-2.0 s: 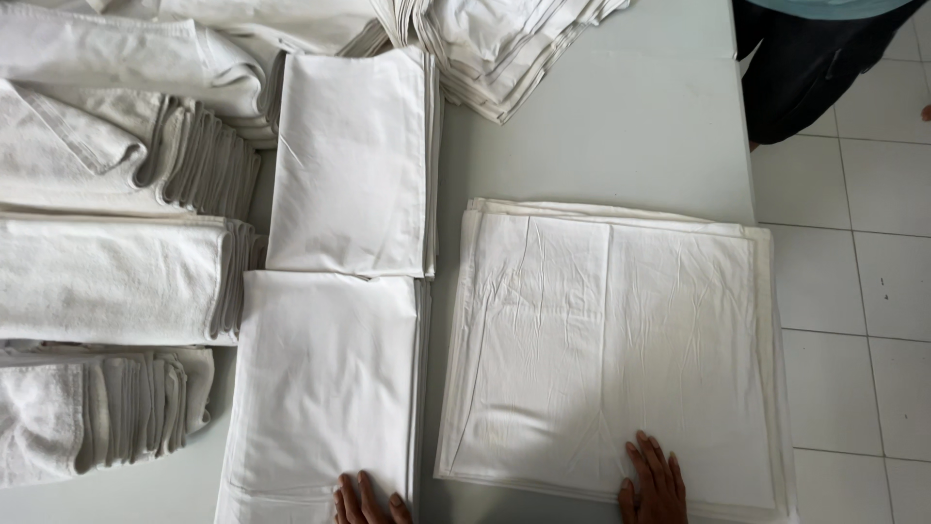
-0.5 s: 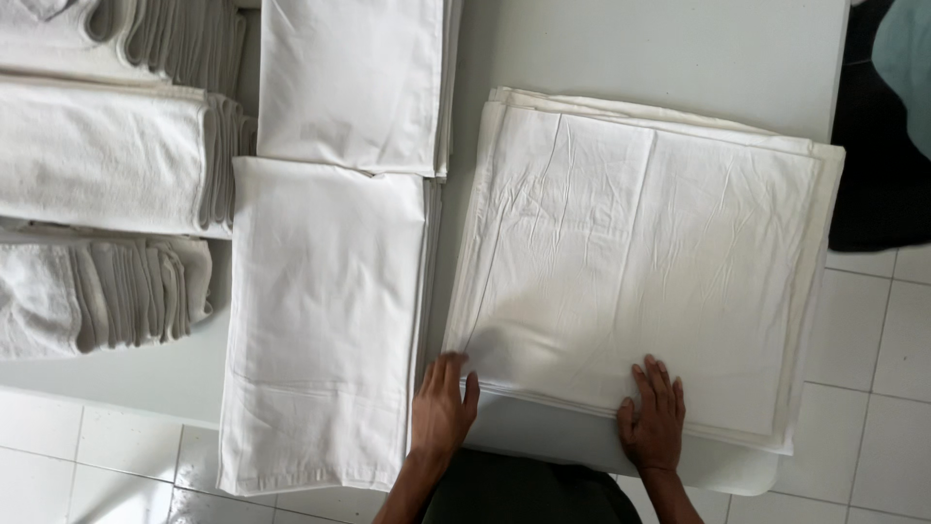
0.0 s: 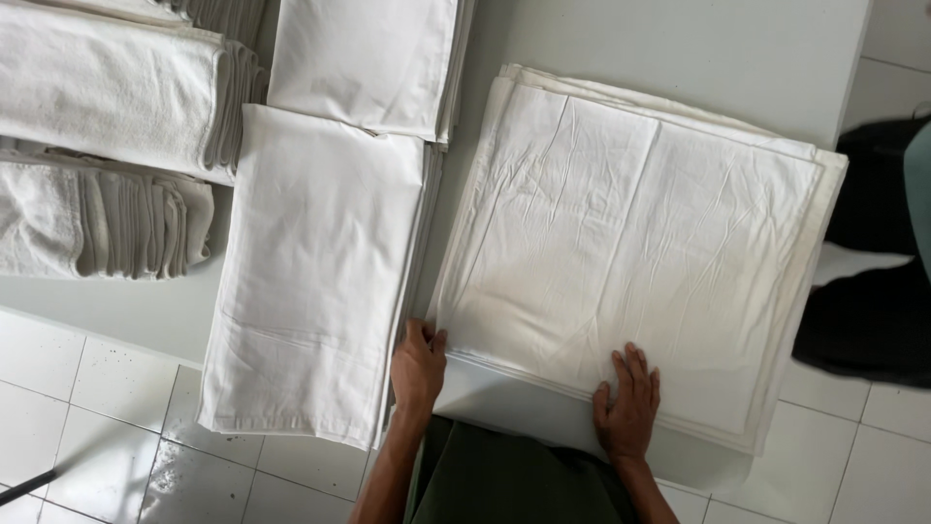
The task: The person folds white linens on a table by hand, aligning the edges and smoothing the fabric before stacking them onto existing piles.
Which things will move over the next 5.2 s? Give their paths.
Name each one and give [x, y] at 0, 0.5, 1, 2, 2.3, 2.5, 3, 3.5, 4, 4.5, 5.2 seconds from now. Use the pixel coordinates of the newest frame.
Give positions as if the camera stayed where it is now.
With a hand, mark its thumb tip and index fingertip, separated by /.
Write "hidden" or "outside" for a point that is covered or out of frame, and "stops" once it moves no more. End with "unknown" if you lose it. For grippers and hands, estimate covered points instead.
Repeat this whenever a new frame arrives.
wrinkled white linen: [624, 249] [634, 272] [650, 264] [631, 257] [624, 249] [624, 248] [622, 250] [618, 256] [614, 259] [598, 280] [591, 267]
left hand: [443, 342]/[430, 345] [496, 341]/[481, 327] [560, 372]/[562, 358] [506, 323]/[495, 294] [538, 236]/[520, 202] [515, 253]/[501, 225] [556, 382]/[556, 390] [570, 378]/[569, 389] [573, 388]/[583, 406] [553, 414]/[560, 434] [469, 446]/[459, 430]
right hand: [609, 394]/[620, 364] [554, 322]/[546, 298] [565, 270]/[575, 210] [548, 256]/[549, 223] [684, 252]/[695, 220] [725, 237]/[745, 207] [677, 287]/[698, 253] [601, 394]/[598, 381] [650, 344]/[643, 343] [656, 144]/[650, 131] [699, 129]/[696, 91]

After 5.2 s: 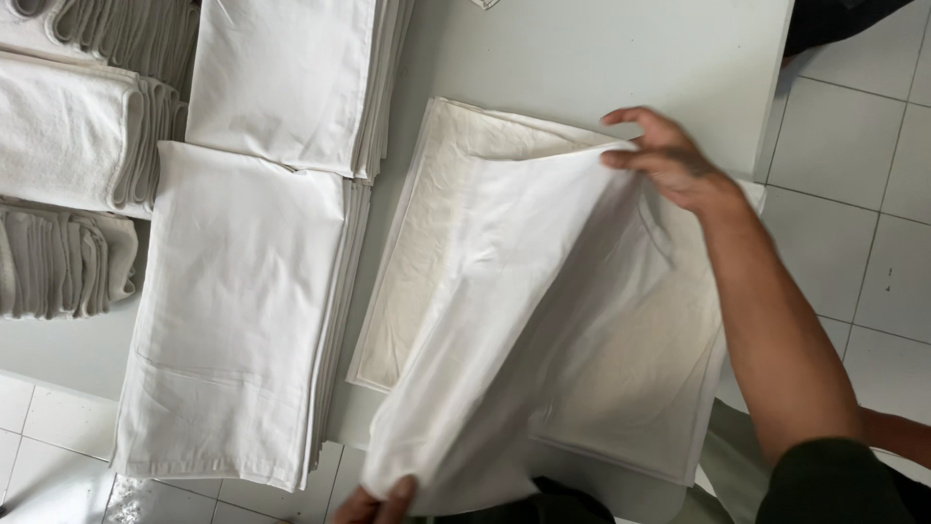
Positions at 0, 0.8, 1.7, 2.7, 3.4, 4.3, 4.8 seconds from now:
wrinkled white linen: [516, 306] [548, 271] [544, 312] [545, 318] [549, 311] stops
left hand: [393, 493]/[389, 474] [397, 340]/[395, 366] [407, 365]/[394, 372] [426, 312]/[406, 315] [424, 248]/[411, 247] [433, 246]/[418, 238] [431, 260]/[409, 241]
right hand: [608, 171]/[607, 132] [705, 348]/[734, 320] [681, 401]/[683, 398] [678, 361]/[694, 358] [686, 288]/[707, 262] [684, 282]/[714, 254] [681, 285]/[711, 264]

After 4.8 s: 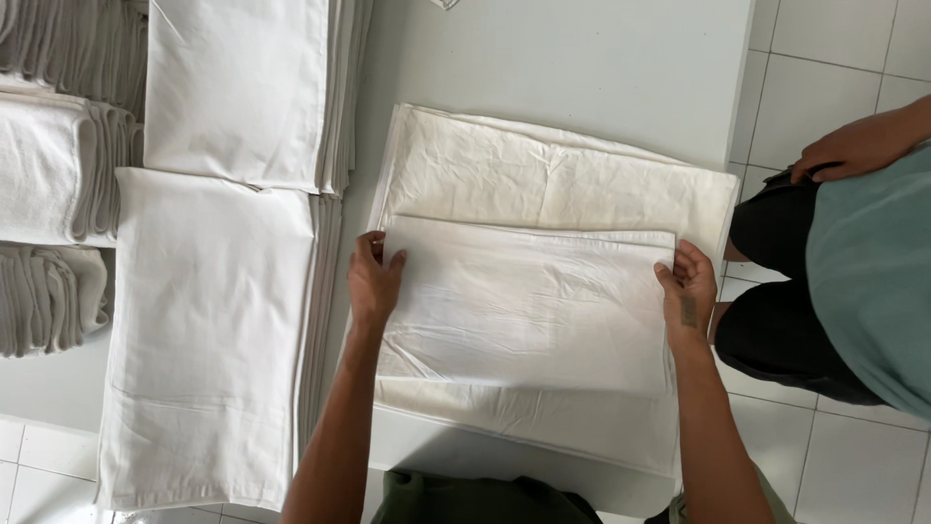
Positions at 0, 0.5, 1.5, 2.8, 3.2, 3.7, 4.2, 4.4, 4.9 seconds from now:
wrinkled white linen: [527, 306] [528, 309] [527, 306] [574, 362] [392, 251] [217, 21] [218, 31] [222, 27] [167, 21]
left hand: [405, 265]/[381, 248] [396, 363]/[375, 353] [521, 324]/[498, 283] [376, 454]/[377, 405] [217, 369]/[211, 347] [102, 178]/[126, 180] [188, 167]/[202, 180] [189, 167]/[198, 182] [158, 170]/[145, 168]
right hand: [658, 275]/[687, 252] [642, 366]/[678, 347] [534, 319]/[546, 281] [719, 345]/[814, 339] [602, 107]/[592, 93] outside outside outside outside

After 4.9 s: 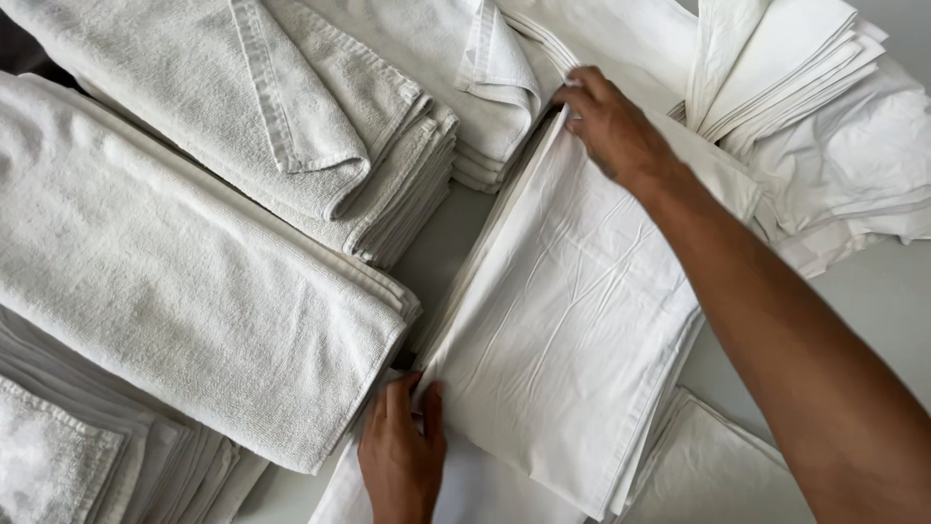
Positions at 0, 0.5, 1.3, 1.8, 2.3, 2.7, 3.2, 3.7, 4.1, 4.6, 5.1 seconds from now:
wrinkled white linen: [589, 298] outside stops
cream linen: [720, 473] [720, 473] [720, 473] [720, 473] outside outside outside outside outside outside outside
left hand: [436, 395]/[419, 382] [535, 378]/[495, 321] outside/[623, 511] outside outside outside outside outside outside outside outside
right hand: [579, 139]/[563, 101] [547, 174]/[563, 131] [656, 443]/[674, 395] outside outside outside outside outside outside outside [795, 501]/[775, 457]

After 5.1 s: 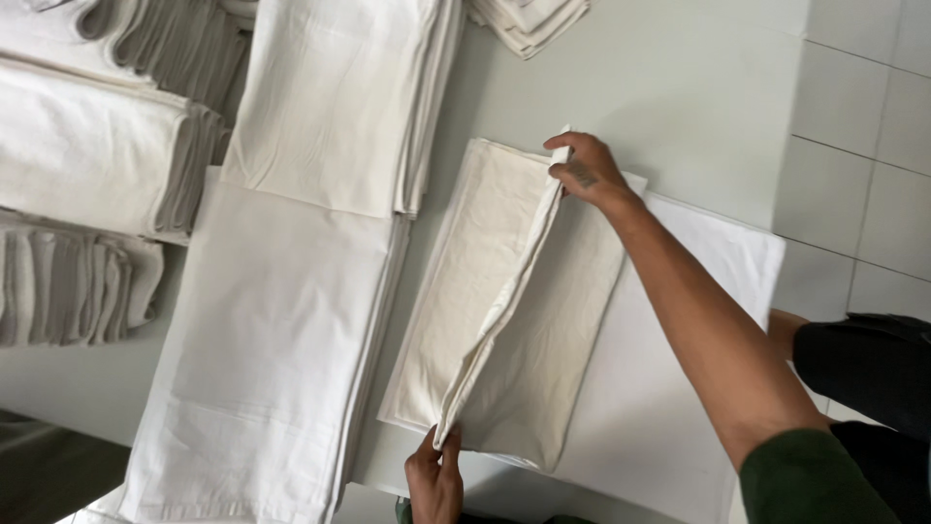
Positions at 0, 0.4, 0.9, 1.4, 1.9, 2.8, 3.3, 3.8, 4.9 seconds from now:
cream linen: [531, 313] [511, 299] [519, 285] [513, 295] [513, 295] [513, 295] [513, 295] [513, 295] [506, 355]
left hand: [454, 437]/[450, 461] [412, 418]/[421, 426] [403, 414]/[412, 424] [471, 441]/[467, 441] [553, 454]/[556, 408] [529, 351]/[512, 318] [438, 408]/[402, 377] [450, 445]/[425, 423] outside
right hand: [560, 179]/[546, 156] [475, 168]/[478, 145] [519, 455]/[512, 413] [539, 430]/[534, 391] [568, 257]/[560, 223] [462, 253]/[453, 210] [533, 228]/[541, 192] [549, 465]/[564, 432] [584, 256]/[592, 249]

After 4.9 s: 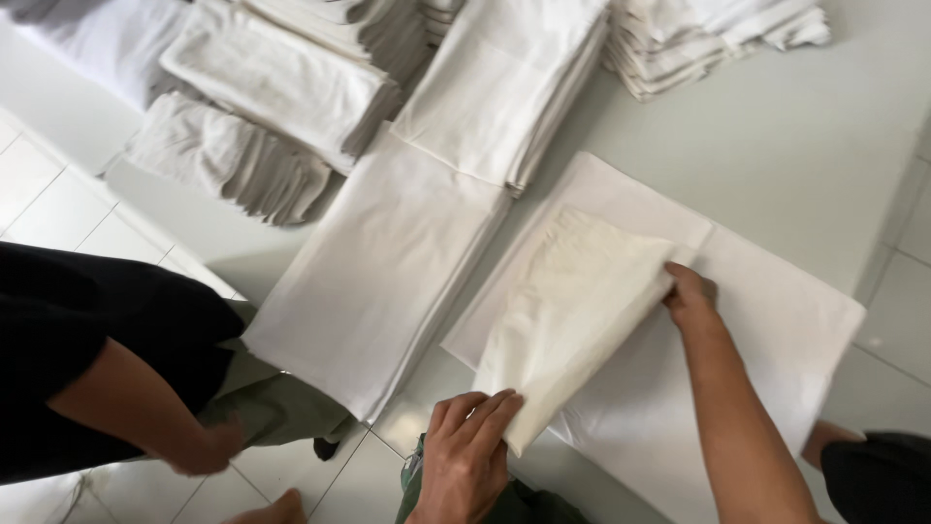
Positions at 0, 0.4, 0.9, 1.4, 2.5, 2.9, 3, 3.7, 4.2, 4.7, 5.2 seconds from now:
cream linen: [575, 320] [502, 297] [321, 220] [376, 260] stops
smooth white linen with center crease: [655, 349] [655, 349] [655, 349] [655, 349] [655, 349] [656, 335] [657, 334] [638, 336] stops
left hand: [489, 433]/[517, 404] [309, 398]/[315, 360] [228, 430]/[213, 384] [335, 424]/[340, 400] [500, 394]/[500, 403] [585, 436]/[582, 448] [584, 437]/[580, 448] [549, 432]/[542, 438] [548, 438]/[550, 447] [530, 426]/[517, 437] [549, 421]/[545, 431]
right hand: [664, 266]/[673, 266] [617, 185]/[656, 151] [453, 128]/[451, 112] [483, 216]/[479, 203] [600, 500]/[613, 472] [620, 487]/[617, 476] [620, 489]/[617, 479] [662, 343]/[665, 332] [688, 260]/[711, 262] [703, 283]/[705, 265] [687, 256]/[710, 244]

